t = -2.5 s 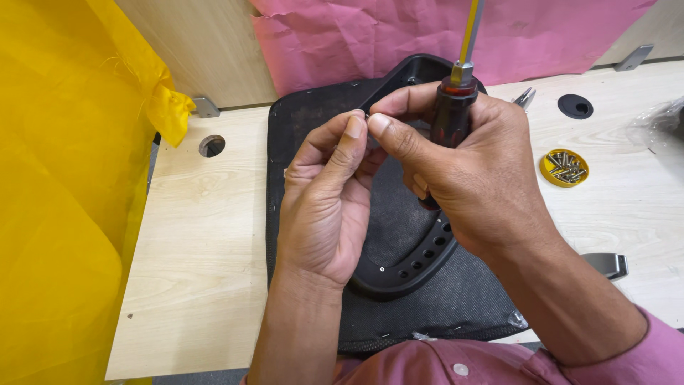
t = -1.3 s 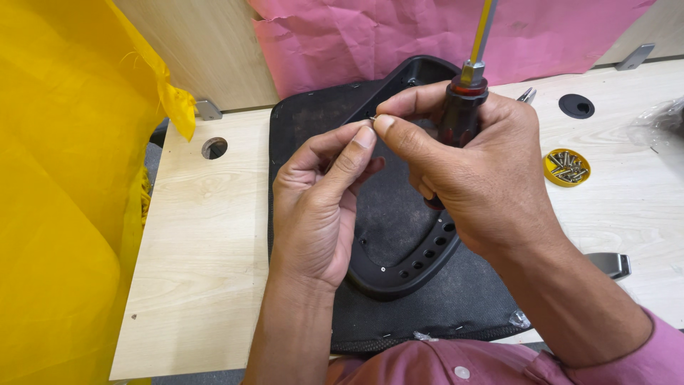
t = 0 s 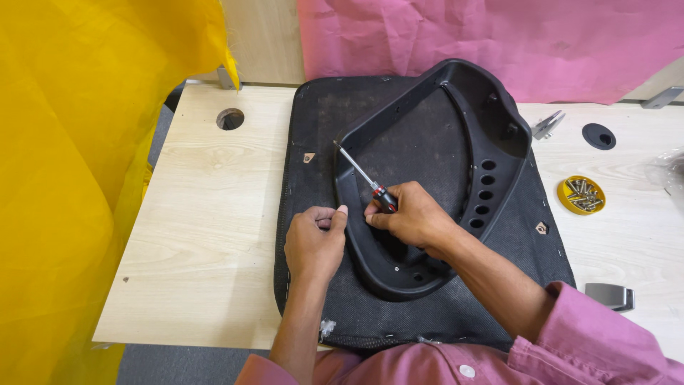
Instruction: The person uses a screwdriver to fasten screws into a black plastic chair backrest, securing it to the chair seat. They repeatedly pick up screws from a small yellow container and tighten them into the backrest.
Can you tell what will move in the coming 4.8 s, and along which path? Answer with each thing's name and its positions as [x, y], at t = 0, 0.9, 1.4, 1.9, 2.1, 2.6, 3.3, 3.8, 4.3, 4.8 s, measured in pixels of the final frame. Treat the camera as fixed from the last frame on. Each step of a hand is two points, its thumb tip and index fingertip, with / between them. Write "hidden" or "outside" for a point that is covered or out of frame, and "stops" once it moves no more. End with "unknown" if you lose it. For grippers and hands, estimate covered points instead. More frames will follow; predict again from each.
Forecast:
black and red screwdriver: [383, 197] [375, 201] [388, 199] [387, 200] [386, 202] [386, 201] [385, 199] [388, 195] [388, 197] [399, 187]
left hand: [343, 208]/[335, 217] [341, 211]/[334, 222] [347, 216]/[336, 231] [349, 216]/[337, 230] [350, 215]/[338, 230] [350, 215]/[338, 230] [351, 215]/[338, 229] [351, 215]/[336, 230] [349, 215]/[337, 230] [369, 229]/[335, 233]
right hand: [368, 220]/[372, 222] [362, 222]/[369, 223] [363, 218]/[373, 220] [364, 215]/[373, 225] [361, 220]/[374, 226] [367, 219]/[374, 226] [366, 222]/[371, 222] [361, 220]/[374, 220] [364, 219]/[374, 221] [380, 201]/[382, 209]

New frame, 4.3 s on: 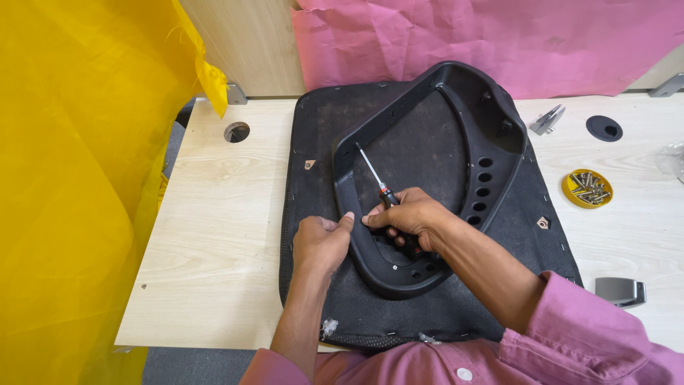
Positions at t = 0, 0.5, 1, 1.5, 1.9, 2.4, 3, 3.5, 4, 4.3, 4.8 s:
black and red screwdriver: [388, 197] [398, 187] [398, 180] [430, 149] [411, 154] [396, 159] [386, 163] [377, 174] [369, 170] [375, 168] [380, 163]
small screw: hidden hidden hidden [376, 215] [376, 215] [361, 218] stops
left hand: [349, 216]/[339, 231] [369, 229]/[338, 234] [352, 194]/[345, 211] [363, 215]/[360, 220] [359, 215]/[357, 220] [357, 215]/[355, 219] [355, 216]/[356, 221] [362, 225]/[358, 219] stops
right hand: [365, 220]/[375, 221] [380, 201]/[382, 209] [393, 197]/[393, 185] [428, 137]/[464, 89] [404, 146]/[435, 93] [388, 153]/[414, 102] [399, 137]/[396, 98] [369, 156]/[368, 114] [364, 140]/[362, 102] [356, 138]/[358, 101] [370, 122]/[388, 97]

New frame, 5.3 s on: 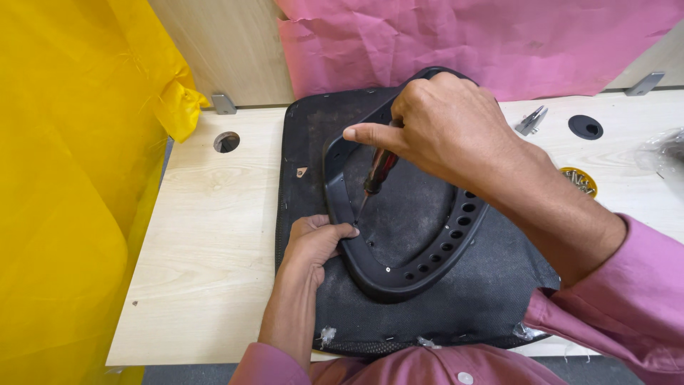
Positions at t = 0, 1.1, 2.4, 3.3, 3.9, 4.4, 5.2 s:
black and red screwdriver: [379, 168] [405, 190] [483, 226] [462, 239] [480, 248] [472, 245] [467, 241]
black plastic chair frame with holes: [470, 192] [469, 180] [509, 172] [502, 177] stops
small screw: [356, 222] [346, 200] [437, 148] [407, 169] [416, 170] [411, 174] [410, 173]
left hand: [353, 230]/[350, 223] [343, 205]/[341, 186] [389, 165]/[385, 128] [383, 182]/[367, 175] [394, 179]/[374, 167] [387, 186]/[376, 173] [384, 181]/[369, 169]
right hand: [363, 137]/[411, 140] [415, 210]/[416, 186] [497, 221]/[494, 253] [472, 254]/[470, 253] [492, 252]/[481, 263] [489, 257]/[491, 248] [490, 255]/[482, 268]

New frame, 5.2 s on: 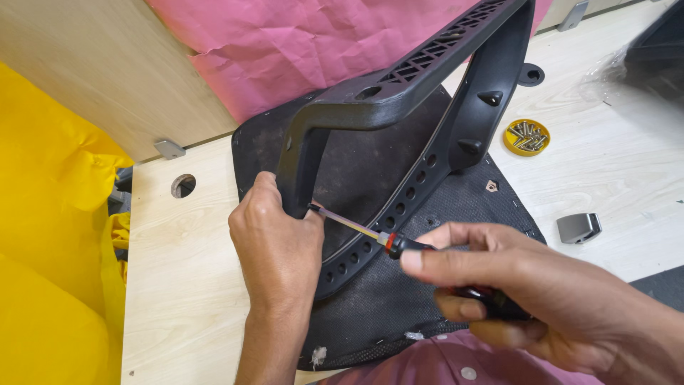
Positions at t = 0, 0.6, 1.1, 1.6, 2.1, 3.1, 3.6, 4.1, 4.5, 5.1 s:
black and red screwdriver: [401, 247] [399, 252] [393, 252] [396, 244] [394, 238] [371, 233] [368, 227] [376, 232] [354, 228] [416, 258]
black plastic chair frame with holes: [423, 173] [423, 174] [425, 175] [423, 174] [419, 175] [411, 173] [411, 175] [412, 176] [412, 177] [399, 173]
small screw: [311, 206] [309, 201] [314, 205] [306, 203] [300, 193] [286, 198] [289, 198] [292, 199] [288, 203] hidden
left hand: [314, 205]/[293, 199] [314, 196]/[294, 198] [319, 200]/[298, 200] [311, 197]/[293, 195] [302, 188]/[284, 183] [296, 194]/[278, 188] [297, 195]/[274, 194] [295, 197]/[275, 190] [294, 199]/[274, 188] [277, 217]/[265, 218]
right hand: [422, 258]/[424, 268] [419, 248]/[413, 266] [398, 274]/[410, 249] [408, 268]/[415, 243] [401, 225]/[395, 241] [389, 250]/[394, 240] [368, 245]/[371, 230] [383, 259]/[394, 237] [355, 234]/[370, 253] [426, 245]/[410, 276]

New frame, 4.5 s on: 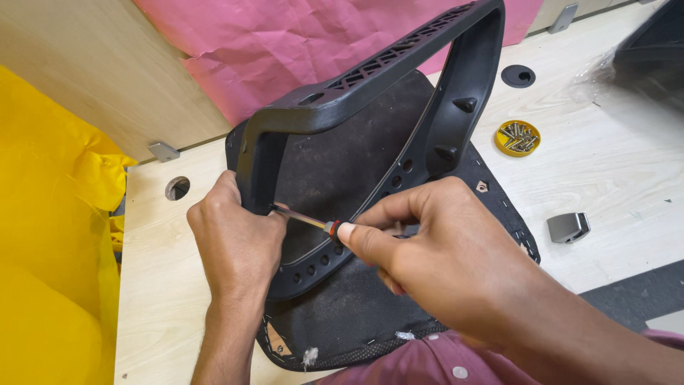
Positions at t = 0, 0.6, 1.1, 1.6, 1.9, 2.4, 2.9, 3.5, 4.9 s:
black and red screwdriver: [338, 230] [403, 258] [447, 259] [436, 231] [437, 221] [460, 214] [584, 147] [606, 120] [592, 120]
black plastic chair frame with holes: [400, 178] [387, 173] [363, 165] [368, 152] [377, 142] [378, 146] [370, 142] stops
left hand: [281, 202]/[261, 191] [265, 221]/[253, 222] [275, 228]/[283, 255] [324, 248]/[341, 267] [337, 250]/[359, 278] [358, 258]/[355, 298] [555, 123]/[544, 124] [538, 136]/[520, 125] [527, 132]/[523, 130]
right hand: [338, 235]/[355, 254] [412, 244]/[397, 276] [442, 255]/[455, 282] [429, 238]/[438, 248] [412, 235]/[426, 242] [429, 228]/[449, 244] [575, 160]/[566, 161] [617, 126]/[601, 121] [604, 124]/[585, 123]

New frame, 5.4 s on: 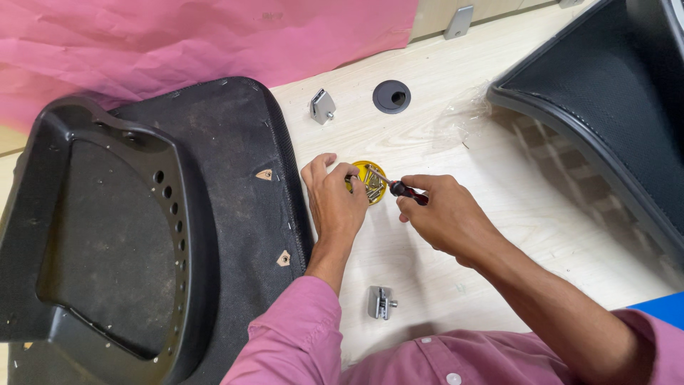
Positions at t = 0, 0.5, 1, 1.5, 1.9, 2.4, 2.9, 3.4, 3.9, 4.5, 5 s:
black and red screwdriver: [400, 189] [404, 196] [411, 196] [412, 194] [388, 209] [290, 231] [104, 334] [75, 335] [50, 317] [41, 327] [47, 322]
small screw: hidden hidden hidden hidden [328, 185] [217, 258] [64, 361] hidden hidden hidden hidden
left hand: [357, 180]/[358, 176] [349, 176]/[347, 161] [369, 181]/[364, 175] [362, 179]/[346, 157] [326, 181]/[325, 172] [210, 251]/[201, 247] [55, 361]/[48, 351] outside outside/[24, 336] [28, 363]/[45, 332] [29, 377]/[45, 349]
right hand: [399, 201]/[401, 183] [404, 211]/[403, 190] [411, 210]/[409, 192] [413, 207]/[409, 189] [393, 225]/[382, 205] [243, 262]/[256, 249] [65, 370]/[76, 358] [42, 365]/[61, 367] [31, 333]/[45, 337] [23, 351]/[33, 357] [35, 346]/[44, 348]

